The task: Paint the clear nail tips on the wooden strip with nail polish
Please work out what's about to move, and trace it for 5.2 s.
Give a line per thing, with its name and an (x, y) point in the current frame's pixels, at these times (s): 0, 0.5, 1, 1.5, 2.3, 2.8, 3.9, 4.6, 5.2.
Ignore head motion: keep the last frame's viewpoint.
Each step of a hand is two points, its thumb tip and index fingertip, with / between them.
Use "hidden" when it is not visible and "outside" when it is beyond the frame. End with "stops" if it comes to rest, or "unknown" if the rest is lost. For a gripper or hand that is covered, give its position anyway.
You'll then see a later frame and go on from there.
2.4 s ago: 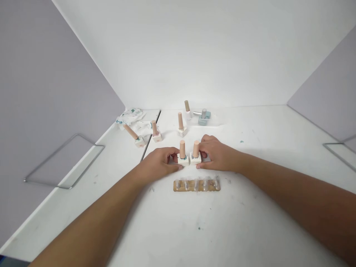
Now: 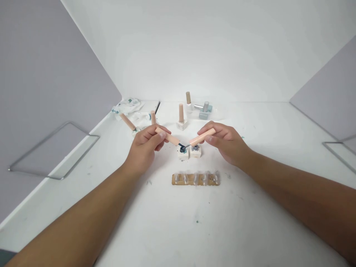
peach cap with gray-blue brush: (202, 136) (204, 134) (204, 134) (206, 133) (203, 136) (204, 135) (205, 138) (211, 134) (204, 138)
left hand: (165, 133)/(170, 135) (161, 130)/(167, 134) (161, 130)/(167, 134) (159, 129)/(161, 139) (161, 130)/(163, 141) (162, 132)/(166, 140) (162, 138)/(167, 142) (167, 140)/(171, 144) (172, 141)/(173, 146)
right hand: (203, 138)/(199, 135) (204, 134)/(200, 132) (206, 132)/(201, 133) (207, 132)/(202, 132) (205, 136)/(200, 135) (205, 134)/(201, 134) (206, 136)/(204, 140) (211, 131)/(209, 139) (203, 136)/(204, 143)

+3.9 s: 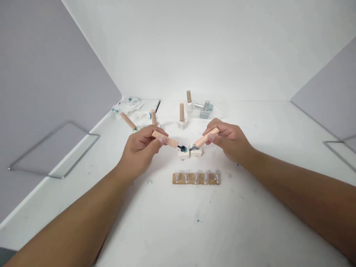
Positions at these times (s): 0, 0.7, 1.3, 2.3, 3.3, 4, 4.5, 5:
white square bottle of gray-blue polish: (196, 151) (196, 151) (196, 151) (196, 151) (203, 157) (231, 159) (255, 192) (250, 211)
peach cap with dark teal brush: (166, 139) (168, 140) (173, 141) (181, 140) (184, 141) stops
peach cap with gray-blue brush: (206, 137) (212, 133) (205, 137) (199, 139) (202, 145) (231, 147) (263, 179) (266, 206)
left hand: (163, 137)/(167, 141) (167, 139)/(172, 143) (173, 140)/(174, 145) (184, 142)/(180, 148) (182, 144)/(177, 136) (170, 146)/(171, 138) (241, 235)/(239, 205) (250, 222)/(239, 222)
right hand: (207, 135)/(205, 139) (212, 130)/(210, 138) (204, 135)/(205, 142) (196, 140)/(202, 147) (201, 144)/(207, 152) (230, 149)/(236, 156) (261, 178)/(266, 192) (265, 214)/(269, 225)

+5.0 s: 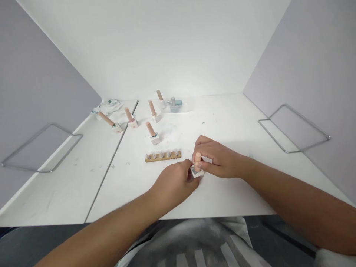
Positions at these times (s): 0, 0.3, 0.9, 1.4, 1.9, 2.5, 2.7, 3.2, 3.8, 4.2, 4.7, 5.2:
white square bottle of gray-blue polish: (196, 171) (184, 175) (151, 155) (154, 159) (154, 157) (152, 156) (151, 156) (147, 153) stops
peach cap with gray-blue brush: (198, 161) (195, 162) (167, 145) (175, 145) (178, 142) (179, 139) (181, 137) (182, 138) (178, 144) stops
left hand: (197, 178)/(190, 179) (184, 181)/(183, 172) (145, 159)/(147, 154) (148, 160)/(153, 155) (151, 159)/(154, 153) (150, 158)/(153, 148) (150, 159)/(153, 149) (145, 155)/(152, 140) (144, 155)/(150, 141) stops
right hand: (197, 165)/(199, 172) (194, 165)/(193, 170) (168, 146)/(162, 145) (176, 146)/(172, 145) (178, 142)/(175, 143) (180, 139)/(175, 139) (183, 136)/(178, 137) (183, 136)/(178, 139) (176, 142)/(178, 148) (178, 142)/(177, 145) stops

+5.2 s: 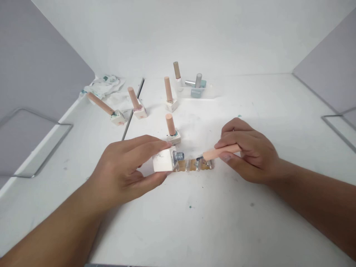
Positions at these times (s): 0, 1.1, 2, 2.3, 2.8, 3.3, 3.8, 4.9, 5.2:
white square bottle of gray-blue polish: (165, 159) (165, 160) (165, 160) (166, 160) (169, 165) (169, 163) (176, 168) (173, 162) (173, 162)
peach cap with gray-blue brush: (221, 152) (226, 160) (217, 152) (224, 150) (226, 139) (222, 146) (210, 157) (218, 145) (216, 146)
left hand: (163, 168)/(174, 148) (163, 168)/(172, 148) (163, 168)/(172, 149) (162, 168)/(173, 149) (169, 173)/(176, 155) (172, 173)/(176, 153) (180, 177)/(183, 157) (169, 170)/(175, 152) (169, 168)/(174, 150)
right hand: (222, 153)/(217, 155) (224, 163)/(218, 165) (217, 148)/(215, 152) (224, 147)/(220, 152) (230, 138)/(221, 140) (225, 149)/(216, 146) (211, 164)/(203, 158) (216, 141)/(218, 151) (212, 141)/(218, 150)

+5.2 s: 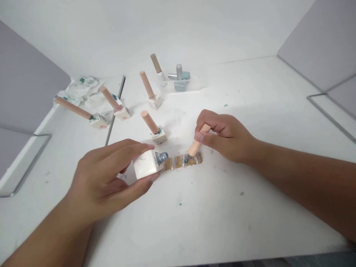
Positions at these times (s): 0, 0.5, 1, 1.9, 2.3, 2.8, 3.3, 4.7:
white square bottle of gray-blue polish: (148, 164) (147, 164) (129, 148) (150, 155) (195, 127) (193, 130) stops
peach cap with dark teal brush: (150, 122) (150, 122) (150, 122) (150, 122) (150, 122) (150, 122) (150, 122) (131, 119)
peach cap with gray-blue brush: (199, 140) (197, 138) (204, 131) (220, 105) (251, 82) (235, 94) (238, 83) (211, 98)
left hand: (151, 169)/(153, 150) (152, 170)/(153, 152) (136, 156)/(136, 140) (149, 165)/(147, 153) (201, 133)/(190, 122) (192, 134)/(186, 128) (106, 105)/(107, 100) (132, 119)/(138, 126)
right hand: (194, 135)/(202, 144) (189, 130)/(205, 141) (203, 122)/(206, 136) (231, 93)/(219, 111) (267, 69)/(247, 91) (237, 88)/(236, 99) (246, 73)/(233, 89) (215, 86)/(207, 102)

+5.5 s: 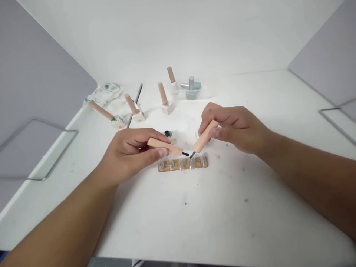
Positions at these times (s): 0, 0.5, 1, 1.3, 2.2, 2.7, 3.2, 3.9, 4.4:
peach cap with dark teal brush: (166, 147) (172, 154) (173, 156) (172, 155) (173, 155) (176, 156) (173, 158) (174, 155) (174, 155)
peach cap with gray-blue brush: (205, 136) (203, 144) stops
left hand: (168, 151)/(169, 148) (174, 159)/(179, 154) (175, 161)/(179, 159) (175, 161)/(179, 158) (174, 161)/(179, 158) (177, 163)/(180, 161) (174, 164)/(177, 162) (176, 161)/(179, 158) (175, 161)/(177, 159)
right hand: (207, 133)/(203, 138) (204, 141)/(202, 148) (203, 141)/(202, 148) (201, 140)/(203, 147) (208, 137)/(200, 142) (208, 138)/(202, 144) (208, 139)/(201, 146) (207, 137)/(201, 142) (207, 138)/(202, 143)

